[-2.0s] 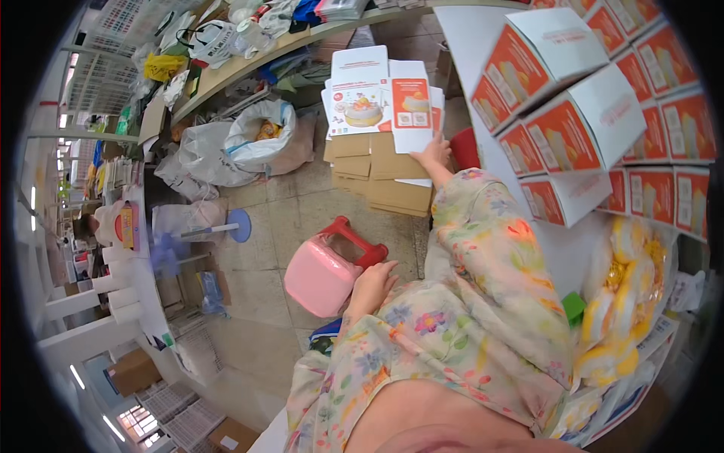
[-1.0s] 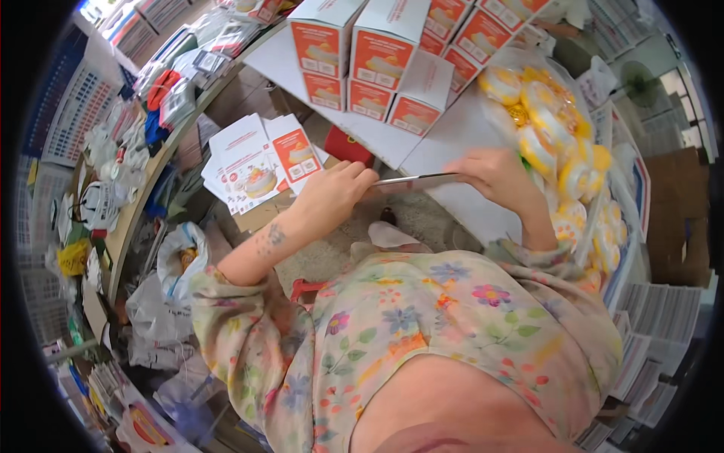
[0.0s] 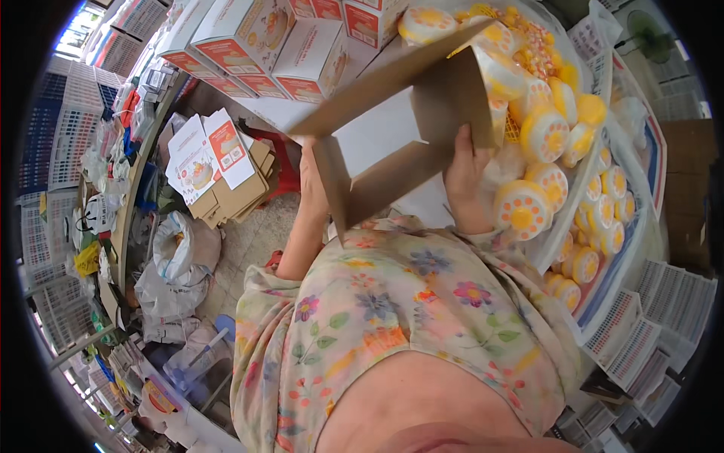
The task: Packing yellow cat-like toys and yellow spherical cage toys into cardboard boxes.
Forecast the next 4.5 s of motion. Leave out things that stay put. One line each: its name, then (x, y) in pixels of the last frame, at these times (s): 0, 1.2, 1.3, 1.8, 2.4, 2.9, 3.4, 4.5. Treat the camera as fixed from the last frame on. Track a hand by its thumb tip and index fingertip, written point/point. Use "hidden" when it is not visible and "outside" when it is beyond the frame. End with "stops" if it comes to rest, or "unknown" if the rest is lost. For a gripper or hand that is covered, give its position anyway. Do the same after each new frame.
left hand: (317, 132)/(320, 115) (348, 131)/(363, 113) (348, 133)/(364, 112) (366, 168)/(383, 111) (369, 172)/(388, 146) (393, 166)/(414, 147) stops
right hand: (454, 132)/(458, 110) (446, 140)/(451, 114) (448, 140)/(448, 114) (422, 162)/(411, 116) (432, 150)/(423, 127) (470, 158)/(471, 157) (464, 173)/(462, 177) (412, 172)/(412, 172)

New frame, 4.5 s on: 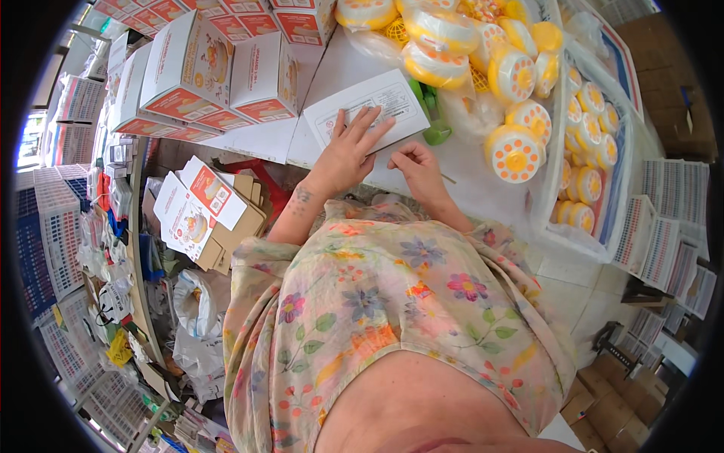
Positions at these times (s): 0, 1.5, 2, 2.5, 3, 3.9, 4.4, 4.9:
left hand: (371, 154)/(393, 128) (379, 156)/(381, 149) (375, 148)/(377, 141) (375, 151)/(375, 147) (373, 150)/(369, 146) (376, 143)/(379, 127) (377, 143)/(384, 123) (368, 133)/(373, 126)
right hand: (394, 154)/(394, 154) (387, 157)/(389, 150) (385, 158)/(388, 151) (382, 157)/(385, 150) (384, 157)/(386, 153) (390, 156)/(388, 155) (388, 152)/(386, 152) (381, 170)/(380, 170)

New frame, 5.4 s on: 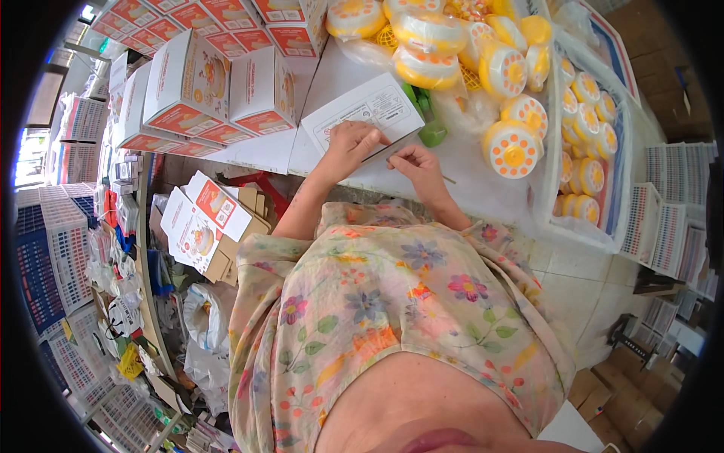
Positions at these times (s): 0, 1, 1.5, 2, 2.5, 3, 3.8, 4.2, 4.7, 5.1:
white and orange printed cardboard box: (363, 119) (363, 118) (363, 119) (365, 121) (362, 123) (363, 123) (352, 168) (345, 123) (358, 118) (348, 119)
left hand: (381, 141)/(382, 143) (382, 144)/(373, 141) (378, 142)/(370, 138) (373, 139)/(352, 94) (375, 147)/(351, 91) (371, 142)/(350, 89) (286, 155)/(302, 147) (312, 186)/(292, 144) (321, 167)/(306, 153) (362, 162)/(358, 135)
right hand: (393, 162)/(394, 161) (387, 156)/(384, 154) (385, 154)/(382, 153) (383, 156)/(380, 155) (379, 155)/(383, 154) (379, 156)/(390, 149) (402, 144)/(389, 147) (404, 150)/(398, 121) (481, 125)/(493, 100) (496, 149)/(503, 115)

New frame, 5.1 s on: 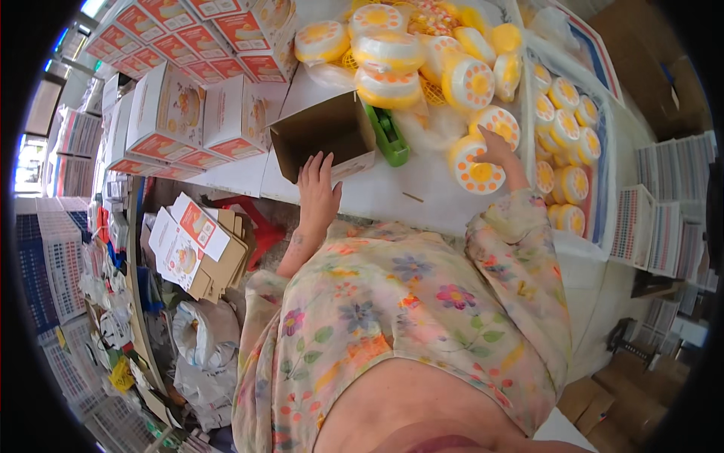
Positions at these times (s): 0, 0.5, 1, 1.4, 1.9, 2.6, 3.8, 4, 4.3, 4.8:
white and orange printed cardboard box: (324, 139) (327, 142) (304, 146) (323, 140) (309, 164) (331, 144) (344, 130) (336, 139) (326, 144) (314, 159)
round yellow and white toy: (477, 165) (457, 195) (355, 143) (312, 147) (309, 155) (315, 155) (322, 146) (326, 137) stops
left hand: (337, 182)/(332, 155) (339, 185)/(334, 161) (343, 188)/(338, 167) (329, 197)/(324, 176) (321, 207)/(315, 187) (338, 194)/(339, 179) (346, 175)/(345, 157) (344, 179)/(340, 158) (343, 180)/(335, 158) (339, 188)/(328, 168)
right hand: (474, 162)/(480, 128) (461, 191)/(462, 162) (397, 152)/(380, 88) (312, 168)/(293, 129) (306, 163)/(289, 143) (338, 164)/(317, 129) (347, 143)/(325, 122) (370, 133)/(359, 119) (454, 92)/(451, 88) (441, 33)/(448, 22)

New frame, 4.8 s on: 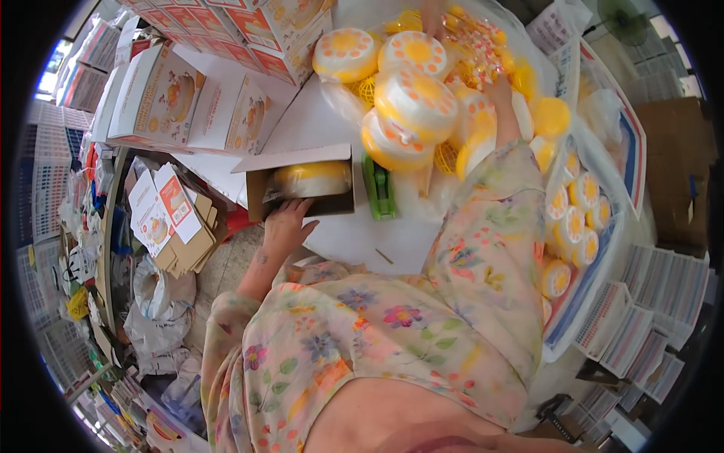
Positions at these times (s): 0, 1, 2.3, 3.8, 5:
white and orange printed cardboard box: (301, 183) (307, 173) (316, 161) (304, 156) (296, 175)
round yellow and white toy: (312, 180) (312, 180) (324, 171) (320, 166) (308, 178)
clear packet of yellow toy accessories: (486, 62) (480, 120) (268, 185) (288, 186) (272, 195)
left hand: (315, 222)/(311, 199) (318, 200)/(315, 193) (257, 212)/(238, 179) (286, 190)/(293, 176) (310, 226)/(313, 211)
right hand: (485, 84)/(497, 75) (486, 133)/(480, 106) (319, 211)/(324, 174) (323, 208)/(318, 173) (434, 165)/(445, 155)

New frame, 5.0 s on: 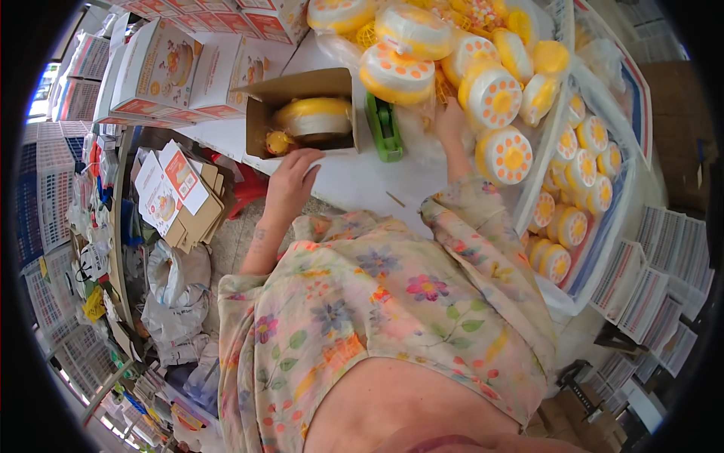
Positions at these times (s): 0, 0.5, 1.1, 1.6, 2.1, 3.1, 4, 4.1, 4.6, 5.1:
white and orange printed cardboard box: (301, 113) (301, 113) (301, 113) (301, 113) (301, 113) (301, 113) (306, 119) (311, 123) (304, 126) (313, 134)
yellow spherical cage toy: (445, 91) (387, 148) (331, 143) (272, 150) (292, 124) (290, 126) (306, 146) (306, 146) (306, 146) hidden
yellow spherical cage toy: (368, 36) (368, 36) (373, 36) (376, 36) (411, 45) hidden hidden hidden hidden hidden
left hand: (316, 169)/(318, 153) (359, 167)/(369, 136) (312, 181)/(315, 170) (281, 189)/(284, 177) (301, 156)/(308, 145) (239, 159)/(228, 140) (256, 121)/(258, 107) (277, 129)/(266, 114) (280, 129)/(247, 107) (280, 150)/(282, 118)
right hand: (438, 105)/(448, 95) (421, 153)/(403, 136) (352, 39)/(350, 36) (386, 40)/(383, 21) (404, 72)/(403, 9) (314, 140)/(282, 108) (356, 104)/(363, 88) (348, 121)/(365, 97) (340, 135)/(355, 98) (359, 130)/(356, 94)

